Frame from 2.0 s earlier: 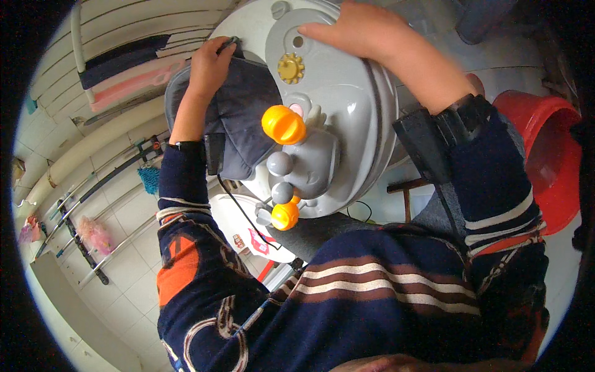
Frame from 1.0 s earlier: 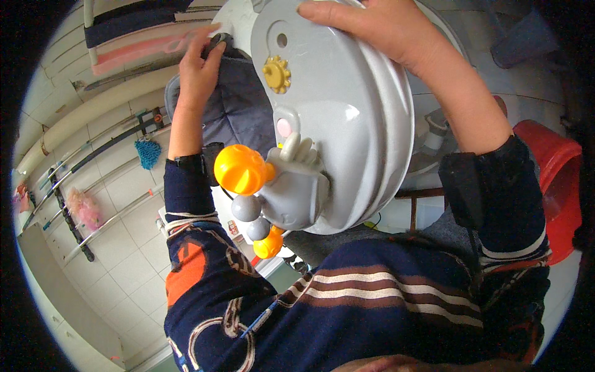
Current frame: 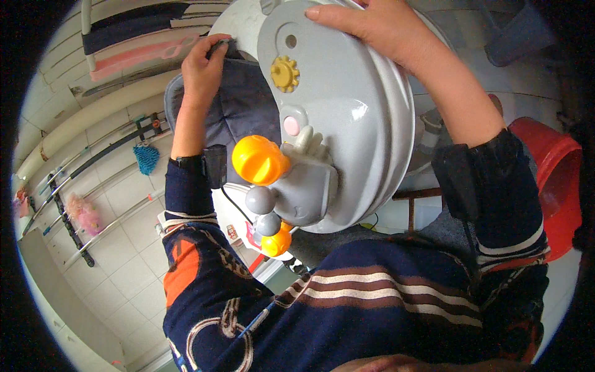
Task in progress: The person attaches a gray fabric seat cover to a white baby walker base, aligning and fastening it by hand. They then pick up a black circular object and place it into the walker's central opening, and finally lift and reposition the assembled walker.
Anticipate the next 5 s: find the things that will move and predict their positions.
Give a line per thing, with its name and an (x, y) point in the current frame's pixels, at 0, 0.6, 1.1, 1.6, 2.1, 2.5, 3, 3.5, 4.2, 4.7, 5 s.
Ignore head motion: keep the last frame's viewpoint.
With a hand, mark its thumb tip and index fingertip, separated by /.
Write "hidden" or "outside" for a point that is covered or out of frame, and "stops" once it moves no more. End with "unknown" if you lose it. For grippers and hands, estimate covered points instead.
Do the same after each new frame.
white and gray baby walker: (316, 110) (310, 113) (312, 110) (312, 108) (311, 106) (314, 102) (313, 99) (303, 117) (270, 156) stops
gray fabric seat cover: (232, 110) (231, 115) (232, 111) (232, 111) (235, 111) (238, 107) (238, 106) (220, 126) (230, 136) (219, 117) (216, 124)
left hand: (223, 47)/(225, 37) (230, 54)/(230, 39) (229, 52)/(233, 37) (231, 46)/(232, 32) (237, 38)/(233, 30) (244, 32)/(238, 29) (241, 29)/(233, 27) (182, 158)/(171, 155) (224, 156)/(231, 160) (215, 154)/(231, 150) (215, 158)/(224, 151)
right hand: (315, 14)/(350, 14) (316, 16)/(346, 18) (316, 15)/(351, 14) (317, 7)/(353, 6) (328, 0)/(365, 6) outside/(369, 6) outside/(369, 6) (348, 4)/(365, 13) (243, 144)/(244, 110) (250, 122)/(249, 119) (247, 141)/(250, 128)

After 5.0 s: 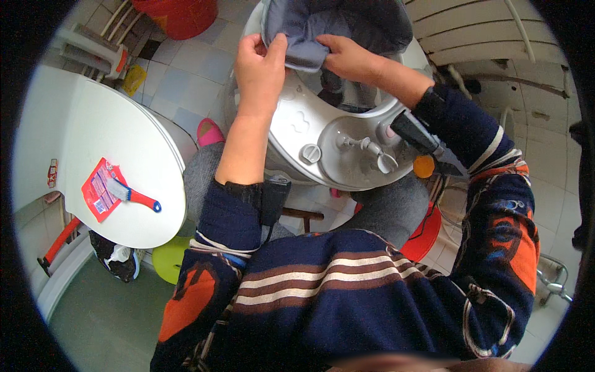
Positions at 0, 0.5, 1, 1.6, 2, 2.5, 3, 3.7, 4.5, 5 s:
gray fabric seat cover: (337, 28) (327, 38) (337, 37) (336, 35) (338, 40) (335, 42) (334, 42) (334, 49) stops
left hand: (283, 37)/(271, 39) (280, 40)/(263, 38) (355, 76)/(350, 59) (378, 93)/(368, 88) (378, 101)/(372, 92) (377, 100)/(375, 96) (379, 101)/(379, 89) (378, 104)/(374, 98) (374, 101)/(375, 96) (376, 100)/(379, 96)
right hand: (315, 65)/(312, 57) (341, 116)/(338, 99) (371, 76)/(359, 71) (386, 68)/(384, 66) (398, 96)/(378, 78) (390, 101)/(387, 80) (394, 84)/(390, 82) (389, 99)/(393, 83) (384, 92)/(391, 106) (386, 91)/(397, 108)

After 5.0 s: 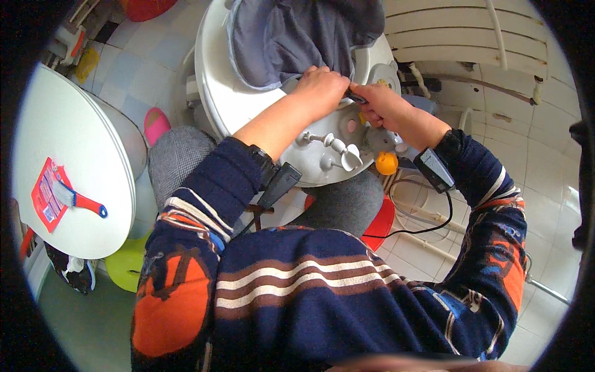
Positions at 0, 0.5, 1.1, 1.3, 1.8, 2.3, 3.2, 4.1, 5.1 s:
gray fabric seat cover: (300, 34) (302, 33) (303, 35) (304, 34) (307, 38) (306, 32) (310, 20) (308, 24) (308, 28)
left hand: (339, 91)/(342, 87) (326, 84)/(324, 75) (334, 86)/(328, 83) (333, 85)/(327, 79) (327, 83)/(324, 82) (338, 66)/(334, 66) (325, 47)/(328, 31) (326, 52)/(332, 44) (323, 60)/(324, 47)
right hand: (351, 83)/(362, 100) (352, 79)/(360, 96) (359, 94)/(350, 77) (358, 85)/(360, 78) (343, 72)/(349, 83) (344, 91)/(346, 70) (347, 48)/(345, 33) (344, 53)/(341, 67) (350, 70)/(347, 51)

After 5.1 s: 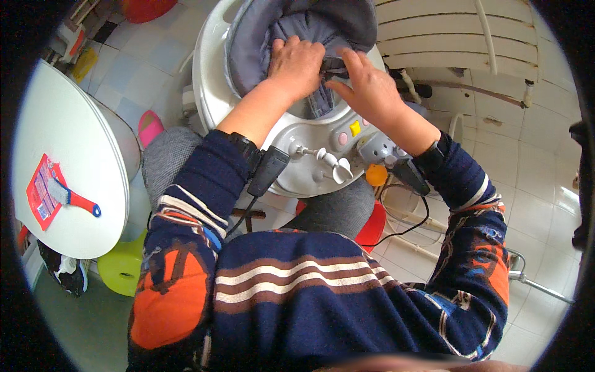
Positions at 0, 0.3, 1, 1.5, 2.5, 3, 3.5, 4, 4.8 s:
gray fabric seat cover: (301, 37) (300, 39) (298, 50) (306, 48) (312, 38) (315, 30) (312, 30) (318, 28) (322, 28)
left hand: (315, 69)/(316, 56) (322, 66)/(318, 51) (310, 71)/(320, 56) (312, 66)/(316, 61) (316, 69)/(321, 57) (315, 70)/(319, 59) (322, 62)/(323, 40) (359, 31)/(361, 8) outside
right hand: (340, 78)/(337, 60) (338, 66)/(328, 47) (311, 70)/(324, 89) (320, 61)/(334, 82) (312, 99)/(317, 83) (302, 84)/(302, 87) (306, 74)/(302, 73) (305, 59)/(308, 47) (303, 67)/(291, 64)

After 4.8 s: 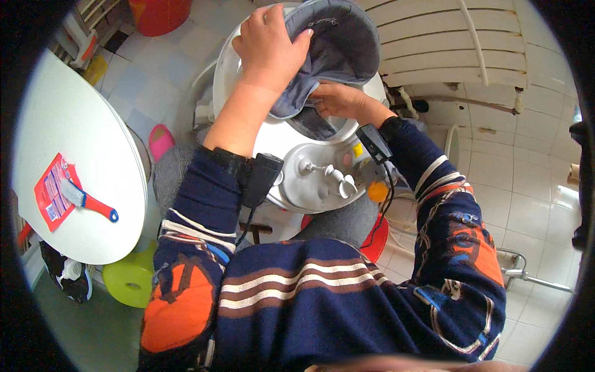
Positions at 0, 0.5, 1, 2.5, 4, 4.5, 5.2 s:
gray fabric seat cover: (327, 58) (314, 55) (316, 55) (326, 47) (327, 43) stops
left hand: (305, 22)/(281, 6) (346, 104)/(319, 107) (332, 65)/(322, 70) (322, 64)/(308, 68) (301, 22)/(293, 28) unknown
right hand: (309, 92)/(298, 89) (362, 68)/(352, 69) (342, 64)/(323, 71) (327, 49)/(305, 65) (331, 31)/(319, 37) (319, 28)/(318, 34) (297, 45)/(290, 51)

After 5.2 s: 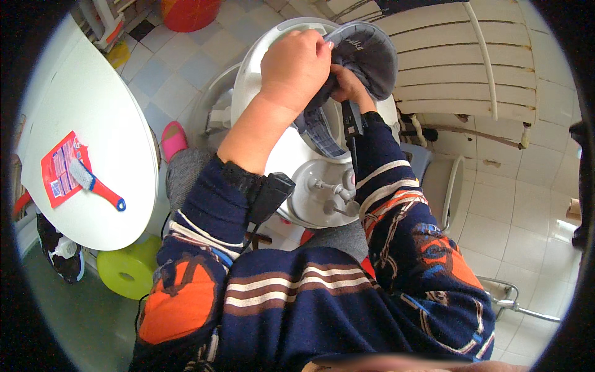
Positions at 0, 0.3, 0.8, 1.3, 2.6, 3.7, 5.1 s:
left hand: (330, 45)/(319, 48) (328, 45)/(319, 48) (326, 47)/(313, 46) (328, 52)/(315, 52) (323, 44)/(306, 47) stops
right hand: (321, 62)/(313, 67) (325, 59)/(314, 60) (313, 71)/(309, 73) (316, 70)/(307, 71) (305, 105)/(300, 107) (312, 82)/(312, 94) (307, 122)/(310, 127)

